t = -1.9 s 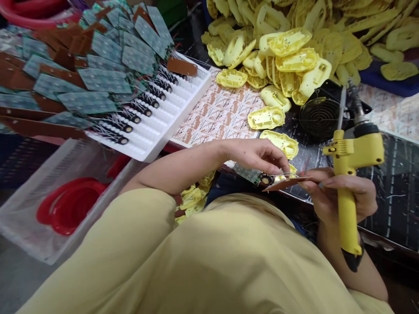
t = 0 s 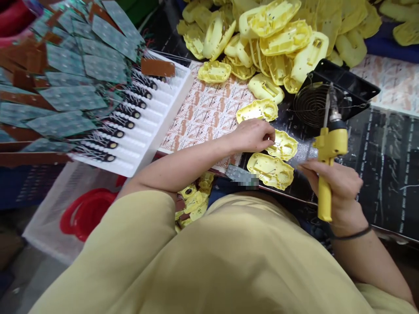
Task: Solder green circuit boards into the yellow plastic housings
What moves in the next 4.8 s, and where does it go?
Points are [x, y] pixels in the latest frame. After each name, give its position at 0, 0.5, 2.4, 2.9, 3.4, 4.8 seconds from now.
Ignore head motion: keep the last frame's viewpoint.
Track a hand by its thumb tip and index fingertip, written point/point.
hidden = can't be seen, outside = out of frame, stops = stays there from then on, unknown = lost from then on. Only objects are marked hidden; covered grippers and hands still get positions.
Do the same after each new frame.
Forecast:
yellow soldering gun: [329, 150] [323, 181] [323, 167] hidden hidden [319, 137]
green circuit board with brown back: [158, 68] [158, 68] [158, 68] [158, 68] [158, 68] [175, 72]
left hand: [267, 142]/[270, 143] [267, 143]/[268, 145] [267, 141]/[270, 143] [268, 141]/[270, 143] [269, 134]/[271, 131] [172, 76]/[184, 64]
right hand: [301, 167]/[298, 164] [317, 190]/[326, 183] [317, 177]/[324, 175] unknown

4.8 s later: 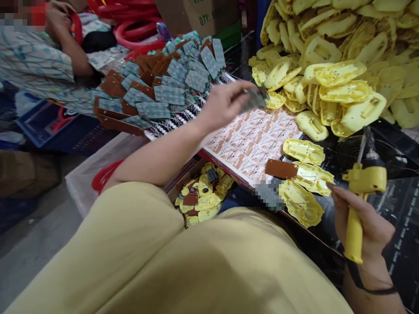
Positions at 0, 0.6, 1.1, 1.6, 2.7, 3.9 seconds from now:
yellow soldering gun: [363, 185] [372, 184] [384, 181] hidden [351, 178] hidden
green circuit board with brown back: [253, 99] [307, 186] hidden hidden [274, 132] hidden
left hand: [247, 100]/[256, 93] [333, 169]/[337, 172] [298, 146]/[301, 146] [296, 146]/[302, 149] [300, 146]/[303, 149] [300, 151]/[301, 153]
right hand: [325, 196]/[329, 190] [326, 190]/[330, 196] [334, 189]/[339, 187] unknown

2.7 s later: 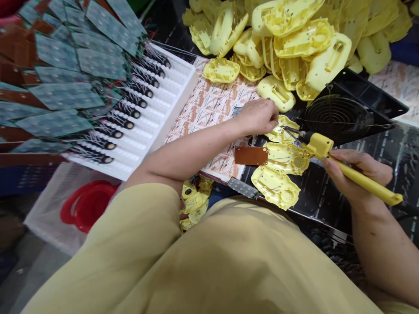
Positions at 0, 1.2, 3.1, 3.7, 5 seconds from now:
yellow soldering gun: [322, 149] hidden hidden [399, 186] [319, 174]
green circuit board with brown back: [251, 156] [251, 156] [251, 156] [251, 156] [259, 161]
green circuit board with brown back: [238, 112] hidden hidden [250, 119] [258, 147]
yellow plastic housing: [276, 187] [276, 187] [276, 187] [276, 187] [279, 177]
yellow plastic housing: [287, 158] [287, 158] [287, 158] [287, 158] [293, 149]
yellow plastic housing: [283, 130] [283, 130] [283, 130] [282, 131] [261, 147]
left hand: [269, 123]/[273, 124] [270, 128]/[272, 129] [269, 127]/[273, 129] [254, 131]/[256, 110] [254, 176]/[260, 151]

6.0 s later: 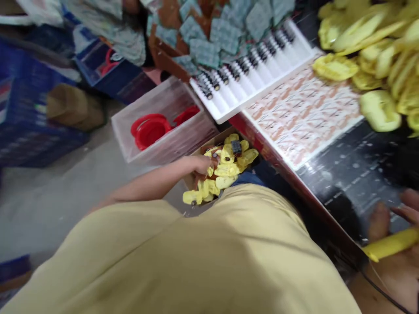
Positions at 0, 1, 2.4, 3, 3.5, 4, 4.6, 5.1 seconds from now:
yellow soldering gun: hidden outside outside [407, 144] [408, 210] [413, 209] outside outside
bunch of yellow plastic housings: [396, 61] outside [357, 91] stops
yellow plastic housing: hidden hidden [333, 138] [350, 144] [353, 195] [338, 187] stops
yellow plastic housing: hidden hidden [318, 125] [318, 130] [339, 161] [346, 158] [351, 155] [351, 155]
left hand: [216, 180]/[213, 176] outside [343, 84]/[340, 66] [326, 123]/[330, 120] [313, 166]/[326, 163] [327, 150]/[333, 149] [285, 20]/[268, 19] [359, 165]/[341, 164]

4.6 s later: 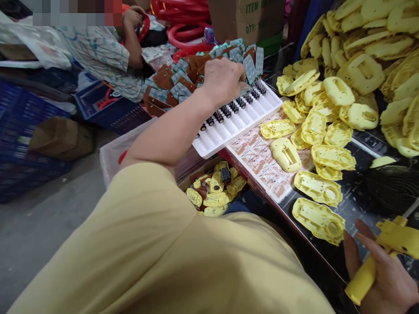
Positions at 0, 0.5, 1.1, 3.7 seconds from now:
yellow soldering gun: [393, 242] [405, 216] [388, 227] [359, 289]
green circuit board with brown back: hidden [312, 209] [334, 214] hidden
left hand: [254, 86]/[242, 82] [326, 205]/[315, 200] [357, 218]/[348, 211] [307, 208]/[301, 209]
right hand: [344, 230]/[352, 221] [331, 218]/[351, 216] [331, 220]/[337, 225] [349, 297]/[359, 307]

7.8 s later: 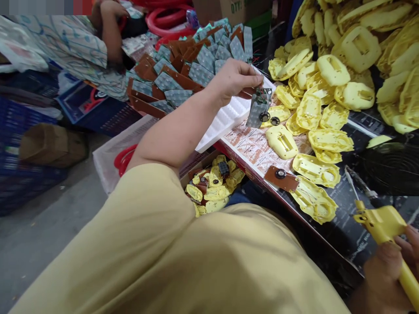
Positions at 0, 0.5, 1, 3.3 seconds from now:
green circuit board with brown back: [246, 92] [233, 44] [316, 149] hidden
green circuit board: [259, 108] [248, 112] stops
left hand: [273, 78]/[258, 83] [255, 3]/[243, 29] [351, 105]/[346, 122] [320, 176]/[319, 179]

